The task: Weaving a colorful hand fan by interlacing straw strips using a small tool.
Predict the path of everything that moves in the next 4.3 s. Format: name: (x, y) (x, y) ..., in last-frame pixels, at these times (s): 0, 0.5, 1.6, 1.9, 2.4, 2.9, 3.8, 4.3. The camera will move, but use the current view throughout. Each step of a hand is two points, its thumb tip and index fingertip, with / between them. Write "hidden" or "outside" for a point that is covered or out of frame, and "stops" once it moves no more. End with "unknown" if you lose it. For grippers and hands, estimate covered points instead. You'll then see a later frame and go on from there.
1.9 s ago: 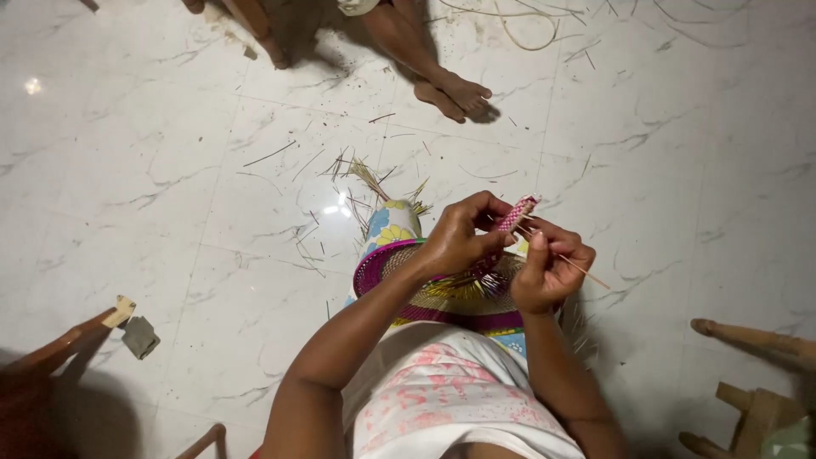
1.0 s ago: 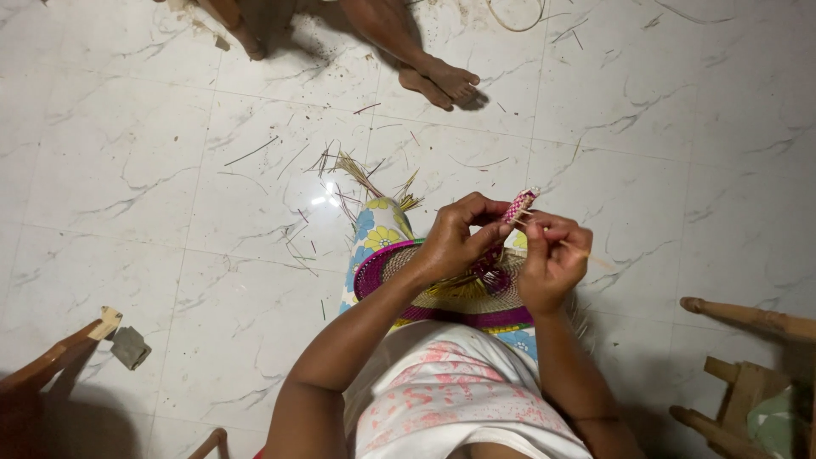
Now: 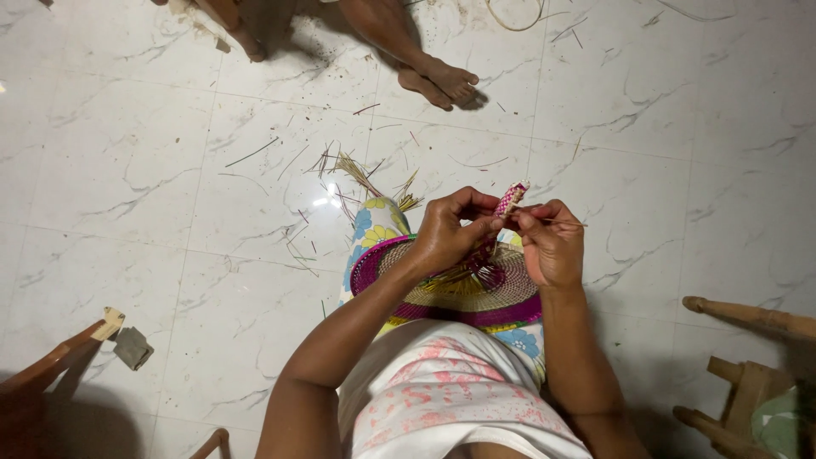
left hand: (503, 223)/(497, 204) (503, 227)/(507, 223) (505, 235)/(505, 219) (505, 230)/(506, 223) (494, 216)/(483, 217) (490, 218)/(482, 219) (488, 220)/(481, 220) (488, 225)/(488, 223)

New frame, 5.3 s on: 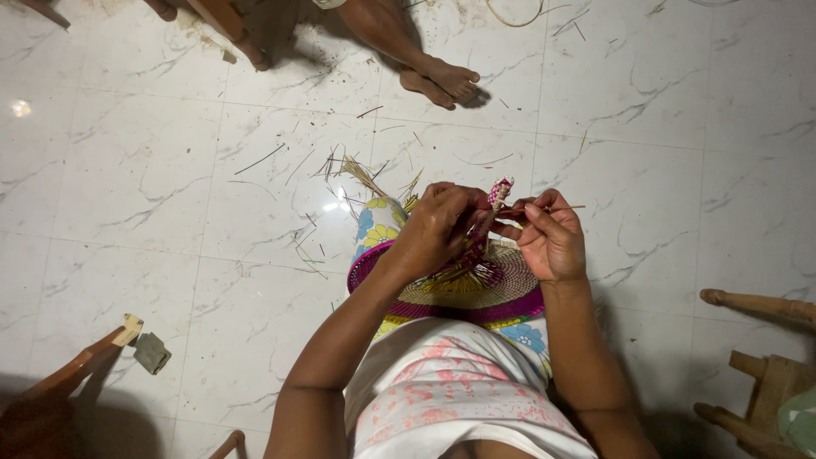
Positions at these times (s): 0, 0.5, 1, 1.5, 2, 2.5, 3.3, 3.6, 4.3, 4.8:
colorful woven straw hand fan: (464, 274) (462, 273) (457, 274) (459, 271) (458, 269) (450, 255) (442, 253) (436, 253) (451, 228) (470, 263)
thin needle-like weaving tool: (542, 209) (538, 202) (532, 196) (570, 198) (550, 189) (566, 209) (575, 215) (601, 210) (614, 212) (523, 227)
left hand: (488, 214)/(484, 210) (502, 225)/(496, 187) (494, 219)/(492, 186) (493, 215)/(487, 184) (491, 221)/(497, 182) (461, 201)/(474, 171) (463, 198)/(471, 181) (478, 188)/(477, 169) (484, 154)/(467, 144) (486, 192)/(465, 186)
right hand: (530, 207)/(538, 205) (514, 211)/(520, 206) (502, 204)/(509, 204) (545, 198)/(550, 199) (522, 192)/(525, 193) (547, 205)/(549, 205) (570, 205)/(569, 206) (589, 199)/(595, 200) (583, 198)/(602, 203) (502, 222)/(506, 210)

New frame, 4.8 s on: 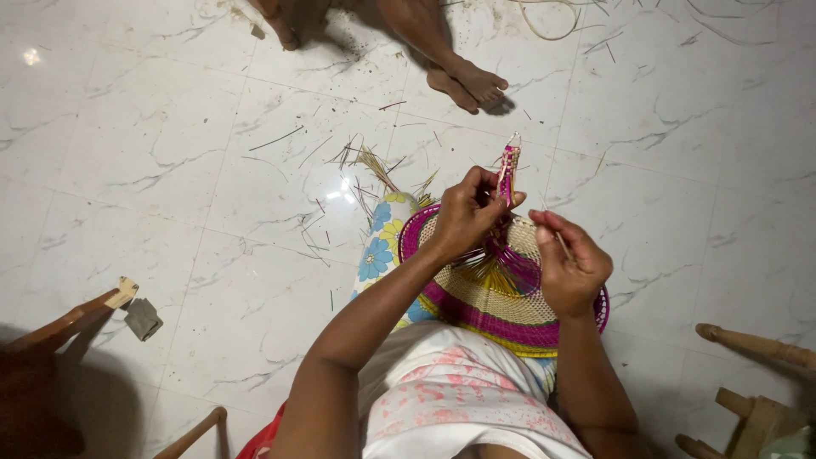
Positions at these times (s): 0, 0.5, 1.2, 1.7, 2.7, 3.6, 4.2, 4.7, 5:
thin needle-like weaving tool: (558, 238) (536, 236) (532, 210) (516, 204) (514, 195) stops
left hand: (524, 199)/(501, 191) (517, 180)/(503, 189) (479, 156)/(511, 180) (512, 201)/(515, 180) (518, 176)/(506, 169) (519, 144)/(522, 135) (518, 151)/(521, 141) (517, 153)/(521, 142) (512, 155)/(516, 145)
right hand: (537, 231)/(544, 219) (566, 254)/(536, 228) (527, 206)/(530, 205) (512, 207)/(515, 209) (514, 206)/(513, 206) (513, 201)/(512, 200) (511, 203)/(511, 200) (503, 194)/(515, 201) (504, 197)/(512, 200)

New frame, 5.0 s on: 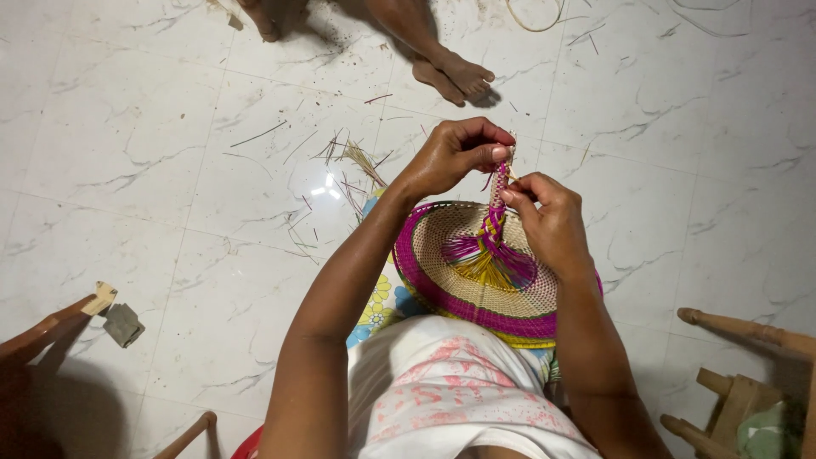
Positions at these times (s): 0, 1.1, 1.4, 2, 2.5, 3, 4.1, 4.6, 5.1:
left hand: (509, 151)/(512, 140) (502, 205)/(497, 218) (521, 205)/(515, 208) (518, 223)/(516, 223) (510, 201)/(503, 198) (512, 199)/(509, 202) (513, 193)/(508, 190) (503, 207)/(517, 203) (497, 195)/(502, 194)
right hand: (500, 193)/(508, 196) (510, 201)/(519, 196) (508, 201)/(512, 200) (505, 198)/(511, 195) (507, 202)/(513, 198) (510, 205)/(514, 201) stops

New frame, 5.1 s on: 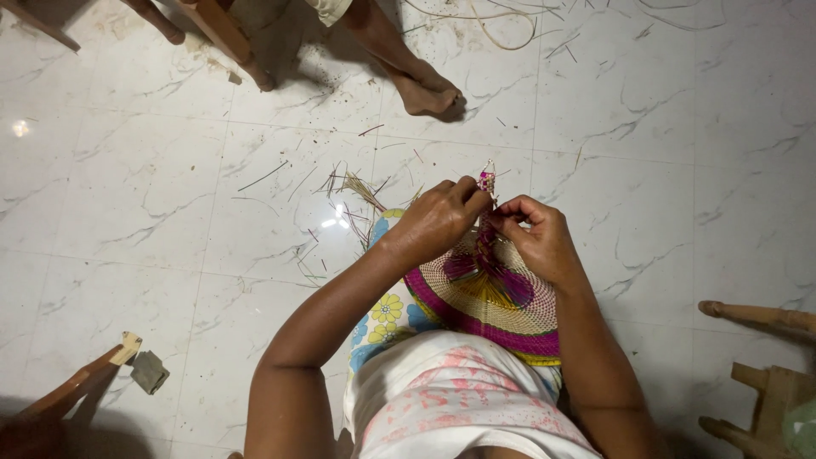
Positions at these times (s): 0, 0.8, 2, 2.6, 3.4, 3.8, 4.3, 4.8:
thin needle-like weaving tool: hidden (497, 213) (496, 219) (504, 213) (511, 202) (511, 202) (508, 205) (518, 199)
left hand: (474, 209)/(478, 208) (482, 204)/(482, 197) (475, 200)/(463, 215) (486, 204)/(477, 222) (485, 234)/(484, 224) (494, 216)/(490, 220) (495, 231)/(485, 235) (486, 223)/(469, 206)
right hand: (495, 218)/(496, 213) (494, 220)/(496, 217) (497, 234)/(498, 227) (504, 224)/(506, 221) (507, 211)/(511, 206) (507, 211)/(511, 206) (504, 215)/(508, 210) (512, 204)/(517, 201)

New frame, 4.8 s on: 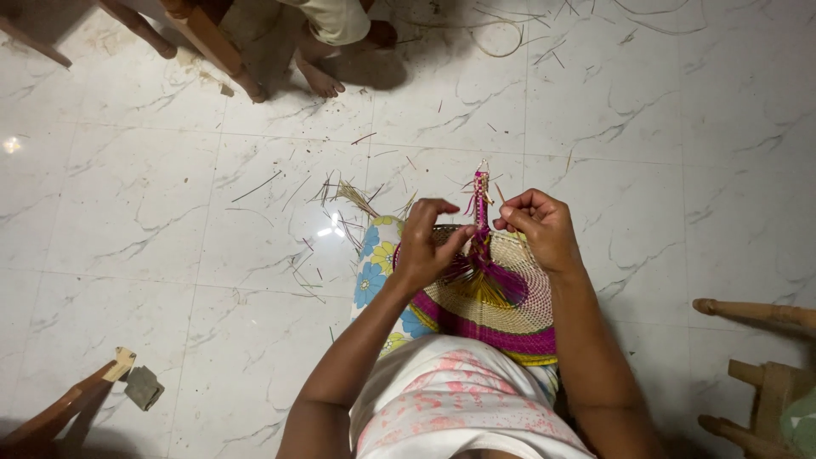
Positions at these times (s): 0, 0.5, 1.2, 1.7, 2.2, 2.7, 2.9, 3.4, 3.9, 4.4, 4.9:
thin needle-like weaving tool: (505, 204) (520, 200) (530, 198) (512, 211) (515, 206) (511, 204) (510, 202) (513, 203) (513, 205) (518, 209) (529, 215)
left hand: (474, 229)/(457, 213) (492, 243)/(481, 230) (494, 246)/(486, 234) (491, 241)/(479, 227) (491, 241)/(479, 226) (485, 239)/(475, 224) (485, 238)/(475, 222) (487, 238)/(475, 224) (487, 241)/(475, 226) (490, 246)/(479, 229) (514, 219)/(511, 183)
right hand: (499, 210)/(504, 207) (517, 210)/(521, 208) (530, 204)/(529, 212) (507, 212)/(509, 224) (512, 207)/(512, 222) (507, 205)/(511, 220) (508, 202)/(513, 219) (509, 202)/(513, 220) (513, 205)/(516, 222) (517, 210)/(522, 228) (529, 211)/(530, 225)

